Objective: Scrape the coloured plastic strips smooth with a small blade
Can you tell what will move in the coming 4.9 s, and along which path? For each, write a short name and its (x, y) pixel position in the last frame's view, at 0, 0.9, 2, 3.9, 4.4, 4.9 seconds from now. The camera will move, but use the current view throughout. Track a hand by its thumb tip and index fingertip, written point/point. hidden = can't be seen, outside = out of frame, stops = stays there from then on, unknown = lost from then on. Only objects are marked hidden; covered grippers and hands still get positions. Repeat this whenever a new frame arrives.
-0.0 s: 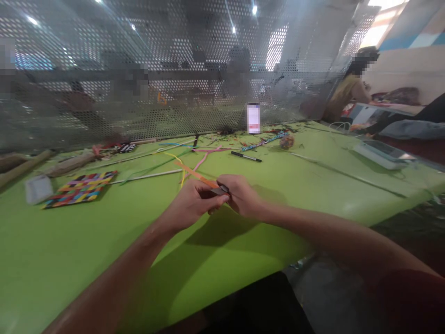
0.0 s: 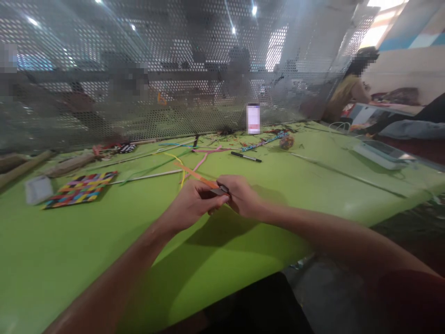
orange plastic strip: (200, 177) (195, 172) (213, 174) (232, 218) (236, 211) (236, 209)
small blade with dark handle: (221, 190) (224, 180) (224, 187) (301, 96) (297, 109) (293, 120)
left hand: (227, 200)/(215, 211) (215, 191)/(214, 195) (219, 194)/(217, 200) (217, 260)/(214, 260) (222, 255)/(219, 255) (224, 252)/(220, 254)
right hand: (220, 195)/(225, 199) (214, 184)/(217, 186) (223, 181)/(225, 184) (299, 103)/(303, 105) unknown

